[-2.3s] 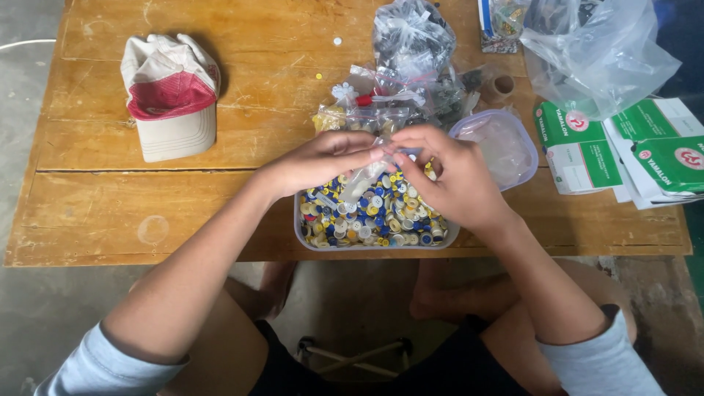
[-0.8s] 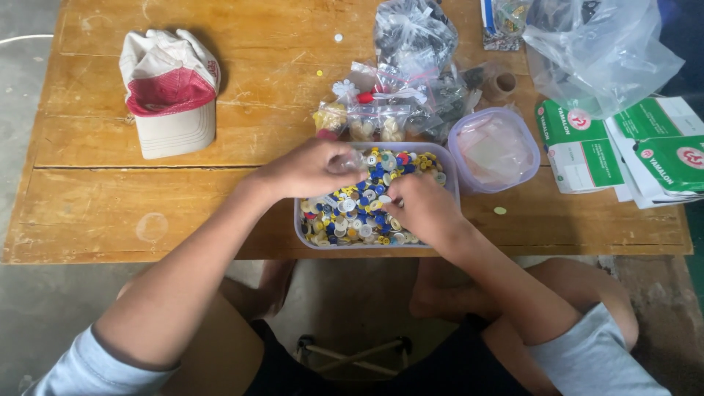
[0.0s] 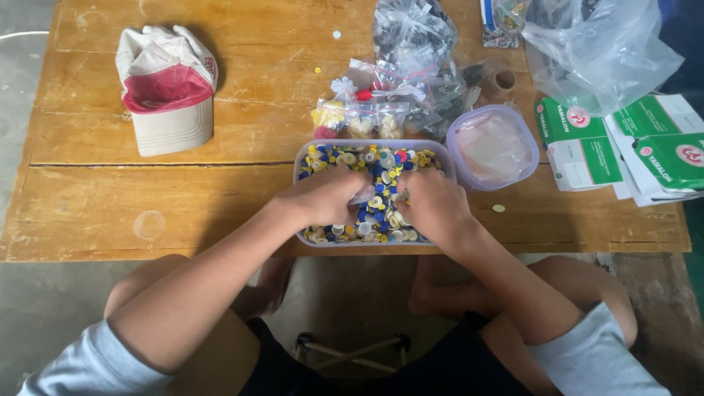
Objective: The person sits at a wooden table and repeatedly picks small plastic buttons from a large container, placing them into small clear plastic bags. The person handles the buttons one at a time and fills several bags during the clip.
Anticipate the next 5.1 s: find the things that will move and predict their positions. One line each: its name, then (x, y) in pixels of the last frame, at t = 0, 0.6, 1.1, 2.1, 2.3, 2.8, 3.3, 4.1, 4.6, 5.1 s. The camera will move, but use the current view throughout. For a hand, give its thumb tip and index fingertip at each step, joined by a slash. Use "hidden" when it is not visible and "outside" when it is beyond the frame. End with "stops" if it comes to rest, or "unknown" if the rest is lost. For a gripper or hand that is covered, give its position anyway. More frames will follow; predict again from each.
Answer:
small clear zip bag: (360, 195) (349, 177) (376, 192) (359, 155) (362, 152) (362, 153) (369, 159) (367, 150) (371, 131) (368, 135)
left hand: (355, 219)/(358, 201) (356, 189)/(363, 186) (385, 199)/(392, 198) (376, 165)/(383, 158) (382, 165)/(389, 149) (388, 168)/(392, 160) (403, 178)/(403, 163) (388, 162)/(393, 155) (385, 155)/(385, 140) (388, 151)/(380, 135)
right hand: (399, 204)/(401, 193) (401, 197)/(391, 197) (409, 196)/(404, 195) (399, 170)/(390, 153) (391, 168)/(386, 148) (399, 161)/(392, 143) (385, 156)/(380, 146) (371, 163)/(369, 153) (414, 166)/(411, 163) (415, 208)/(420, 206)

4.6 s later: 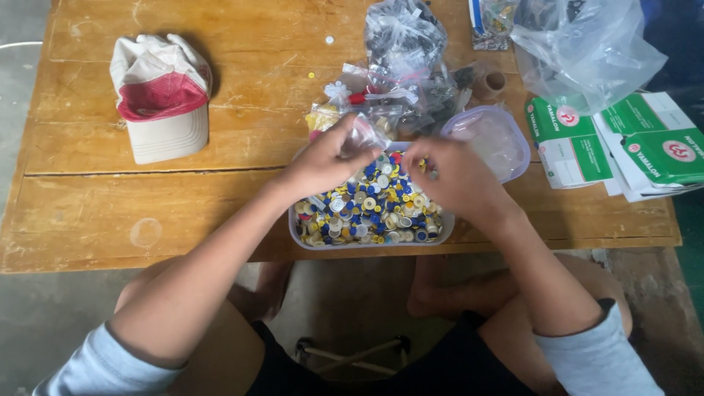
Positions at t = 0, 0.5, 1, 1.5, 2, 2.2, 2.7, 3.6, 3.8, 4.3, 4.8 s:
small clear zip bag: (362, 136) (360, 140) (363, 148) (365, 156) (362, 160) (364, 165) (364, 171) (362, 160) stops
white plastic button: hidden hidden hidden hidden hidden hidden hidden (385, 175) (392, 167) (396, 161) (389, 168)
left hand: (376, 159)/(376, 145) (379, 155)/(371, 139) (380, 164)/(373, 141) (378, 173)/(373, 150) (378, 174)/(372, 155) (376, 178)/(369, 159) (378, 187)/(370, 167) (369, 176)/(377, 165) (371, 173)/(381, 160) (360, 165)/(382, 160) (365, 167)/(381, 158)
right hand: (405, 169)/(402, 166) (409, 210)/(413, 209) (398, 192)/(392, 195) (398, 218)/(384, 217) (399, 219)/(381, 214) (397, 218)/(384, 211) (395, 220)/(383, 214) (389, 185)/(379, 172) (394, 175)/(385, 161) (396, 170)/(389, 148) (389, 172)/(380, 163)

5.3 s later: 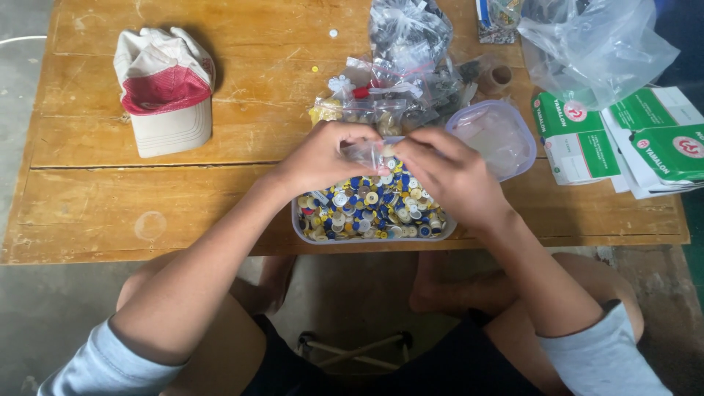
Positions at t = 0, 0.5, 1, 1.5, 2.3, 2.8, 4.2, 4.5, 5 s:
small clear zip bag: (364, 154) (367, 167) (372, 166) (352, 160) (349, 133) (336, 135) (360, 152) (371, 151) (356, 148)
left hand: (384, 174)/(389, 151) (391, 186)/(394, 160) (394, 186)/(397, 163) (371, 172)/(366, 160) (356, 128)/(362, 118) (346, 116)/(345, 110) (365, 168)/(375, 142) (378, 167)/(389, 132) (360, 164)/(368, 130)
right hand: (406, 154)/(392, 152) (390, 164)/(387, 161) (389, 169)/(392, 163) (401, 202)/(391, 193) (362, 207)/(344, 192) (393, 200)/(388, 197) (380, 186)/(368, 185) (384, 200)/(382, 198) (384, 183)/(377, 169)

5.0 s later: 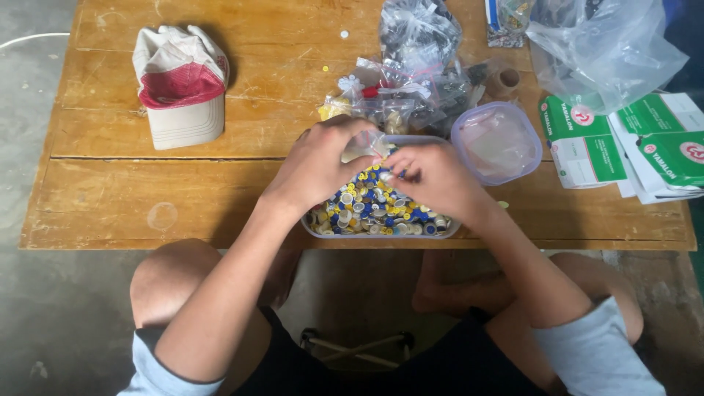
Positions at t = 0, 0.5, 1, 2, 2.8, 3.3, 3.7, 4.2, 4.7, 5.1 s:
small clear zip bag: (365, 146) (380, 153) (368, 128) (343, 131) (346, 127) (351, 127) (350, 126) (377, 130) (379, 133) (379, 140)
white plastic button: (384, 167) (409, 143) hidden hidden hidden hidden hidden hidden hidden hidden
white plastic button: hidden hidden hidden hidden hidden hidden (372, 158) (403, 138) (418, 128) (409, 130)
left hand: (369, 162)/(378, 129) (393, 171)/(399, 138) (382, 117)/(377, 84) (341, 93)/(367, 98) (336, 93)/(366, 110) (341, 93)/(368, 110) (342, 94)/(369, 111) (384, 116)/(397, 113) (400, 152)/(398, 102) (403, 160)/(404, 114)
right hand: (392, 182)/(385, 168) (406, 147)/(401, 129) (431, 136)/(421, 133) (415, 159)/(406, 148) (375, 162)/(372, 163) (372, 164)/(364, 155) (378, 163)/(375, 157) (408, 148)/(403, 135) (424, 135)/(419, 121) (420, 140)/(411, 122)

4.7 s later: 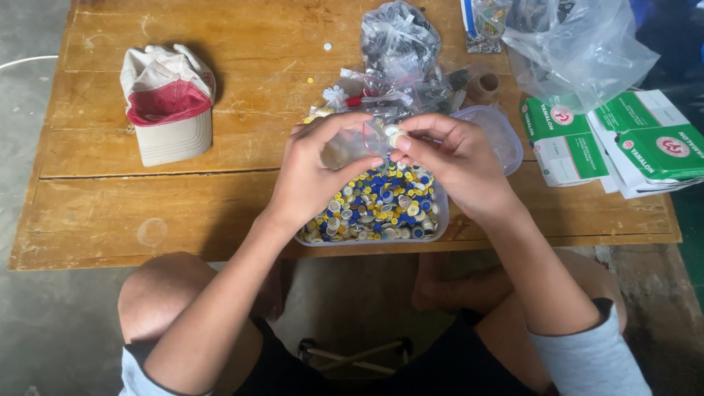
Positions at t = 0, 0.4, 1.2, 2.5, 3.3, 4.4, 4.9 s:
small clear zip bag: (356, 143) (357, 150) (344, 142) (310, 129) (318, 131) (323, 128) (325, 128)
left hand: (378, 161)/(373, 113) (381, 168)/(379, 124) (367, 158)/(359, 114) (283, 94)/(327, 103) (317, 114)/(313, 104) (347, 130)/(323, 107) (347, 135)/(324, 110)
right hand: (401, 144)/(396, 130) (398, 148)/(388, 131) (405, 144)/(399, 129) (354, 192)/(342, 186) (339, 231)/(331, 224) (351, 206)/(350, 205) (352, 208)/(348, 190)

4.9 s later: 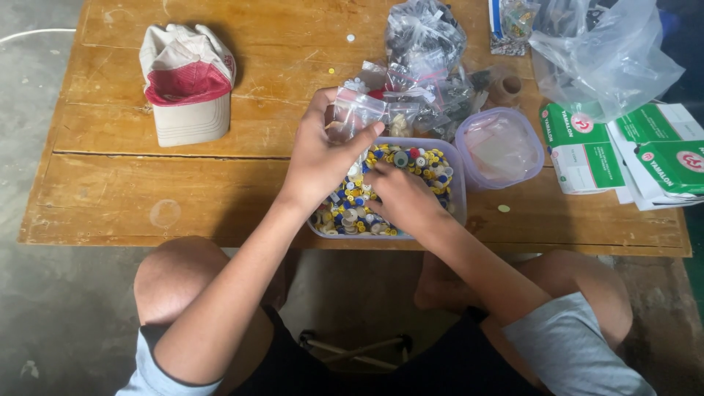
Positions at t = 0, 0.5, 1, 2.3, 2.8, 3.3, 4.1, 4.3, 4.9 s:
small clear zip bag: (357, 119) (356, 120) (356, 120) (359, 121) (361, 121) (385, 142) (388, 145) (388, 145) (377, 130)
white plastic button: hidden hidden hidden hidden (385, 166) (407, 136) hidden hidden hidden
left hand: (380, 127)/(357, 100) (380, 128)/(357, 100) (383, 130)/(358, 103) (381, 136)/(360, 107) (376, 137)/(363, 125) (397, 153)/(394, 149) (399, 157)/(396, 149) (402, 154)/(400, 147) (406, 144)/(386, 119)
right hand: (370, 202)/(367, 184) (370, 202)/(371, 187) (374, 190)/(371, 191) (370, 200)/(370, 198) (389, 162)/(384, 160) (417, 141)/(410, 132) (417, 140)/(408, 132) (413, 134)/(404, 133) (418, 144)/(408, 136)

